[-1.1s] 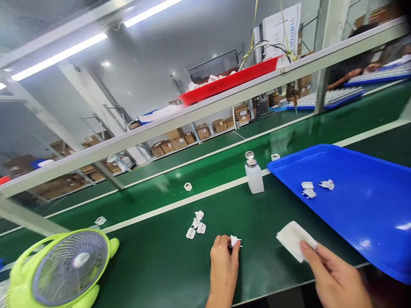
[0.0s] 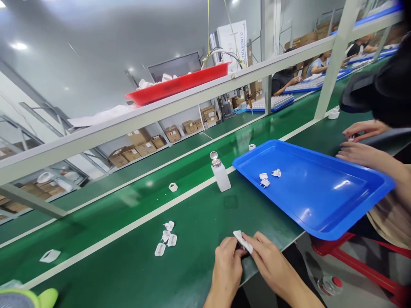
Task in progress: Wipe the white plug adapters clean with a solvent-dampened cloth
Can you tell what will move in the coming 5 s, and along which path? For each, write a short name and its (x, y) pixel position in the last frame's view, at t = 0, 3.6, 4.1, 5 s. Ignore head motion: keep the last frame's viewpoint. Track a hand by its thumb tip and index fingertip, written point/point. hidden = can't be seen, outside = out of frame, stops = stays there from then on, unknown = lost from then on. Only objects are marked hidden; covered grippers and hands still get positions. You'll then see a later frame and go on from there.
white cleaning cloth: (243, 241) (255, 264) (271, 241) hidden
white plug adapter: hidden (242, 254) (250, 254) (296, 203)
left hand: (236, 252)/(249, 248) (236, 268)/(242, 255) (251, 259)/(257, 254) (301, 219)/(293, 193)
right hand: (252, 246)/(239, 239) (262, 279)/(253, 251) (280, 256)/(270, 231) unknown

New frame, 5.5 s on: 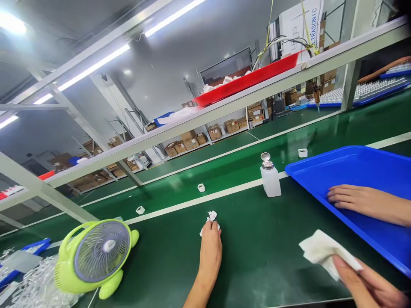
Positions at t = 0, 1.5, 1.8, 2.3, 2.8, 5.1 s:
white cleaning cloth: hidden (266, 245) (275, 270) (275, 261) (281, 240) (373, 275)
white plug adapter: hidden (262, 247) (266, 249) (266, 250) (275, 253) (344, 257)
left hand: (217, 228)/(223, 225) (259, 253)/(271, 252) (258, 253)/(268, 243) (260, 253)/(274, 249) (272, 259)/(277, 253) (366, 275)/(334, 257)

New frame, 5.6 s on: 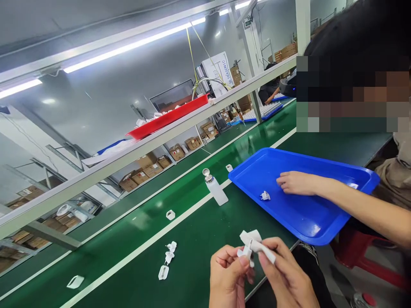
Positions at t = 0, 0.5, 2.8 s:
white cleaning cloth: (257, 243) (262, 257) (231, 207)
white plug adapter: (245, 254) (246, 256) (269, 206)
left hand: (248, 259)/(244, 262) (245, 265)/(242, 254) (222, 202)/(203, 198)
right hand: (258, 256)/(246, 248) (272, 271)/(257, 252) (226, 202)/(229, 205)

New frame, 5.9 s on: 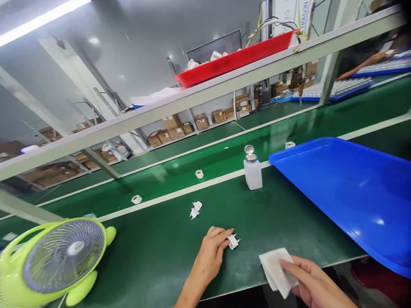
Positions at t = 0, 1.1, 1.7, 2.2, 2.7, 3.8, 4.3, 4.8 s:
white cleaning cloth: (279, 269) (237, 236) (223, 282) outside outside (343, 271) (298, 252) (274, 241)
white plug adapter: (232, 242) (237, 248) (216, 282) outside outside (291, 252) (324, 220) (353, 193)
white plug adapter: (194, 213) (194, 213) (194, 213) (194, 213) (194, 213) (194, 213) (194, 213) (222, 232)
left hand: (225, 240)/(234, 230) (231, 255)/(237, 244) outside/(200, 294) outside outside (296, 266)/(295, 254) (249, 217)/(251, 203) (217, 242)/(226, 224)
right hand: (283, 258)/(277, 260) (240, 235)/(231, 234) (217, 295)/(214, 272) outside outside (349, 296)/(351, 260) unknown

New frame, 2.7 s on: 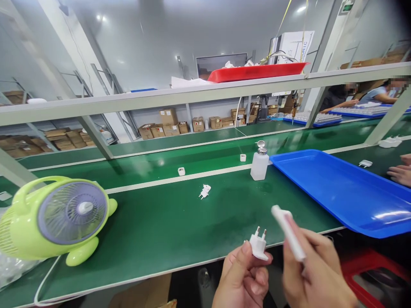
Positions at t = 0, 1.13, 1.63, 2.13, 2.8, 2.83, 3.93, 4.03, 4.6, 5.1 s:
white cleaning cloth: (288, 231) (336, 209) (302, 209) (279, 210) (255, 212) (255, 211) (283, 212) (283, 211) (290, 213) (313, 203)
white plug adapter: (258, 246) (292, 217) (315, 199) (333, 183) stops
white plug adapter: (204, 193) (204, 193) (204, 193) (232, 206) hidden hidden (268, 205) (269, 206) (278, 209) (281, 208)
left hand: (249, 243)/(259, 253) (303, 214)/(303, 206) (262, 190)/(264, 180) (231, 210)/(239, 196) (244, 214)/(255, 211) (243, 215)/(255, 212) (279, 205)/(268, 207) (280, 209)/(269, 208) (290, 214)/(274, 209) (282, 203)/(280, 216)
right hand: (284, 249)/(285, 226) (340, 222)/(342, 201) unknown

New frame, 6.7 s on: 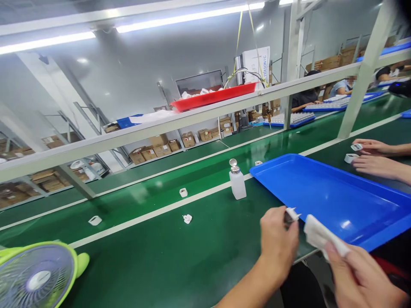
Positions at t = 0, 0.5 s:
white plug adapter: (291, 216) (318, 197)
left hand: (297, 225)/(300, 213) (221, 216)/(218, 205)

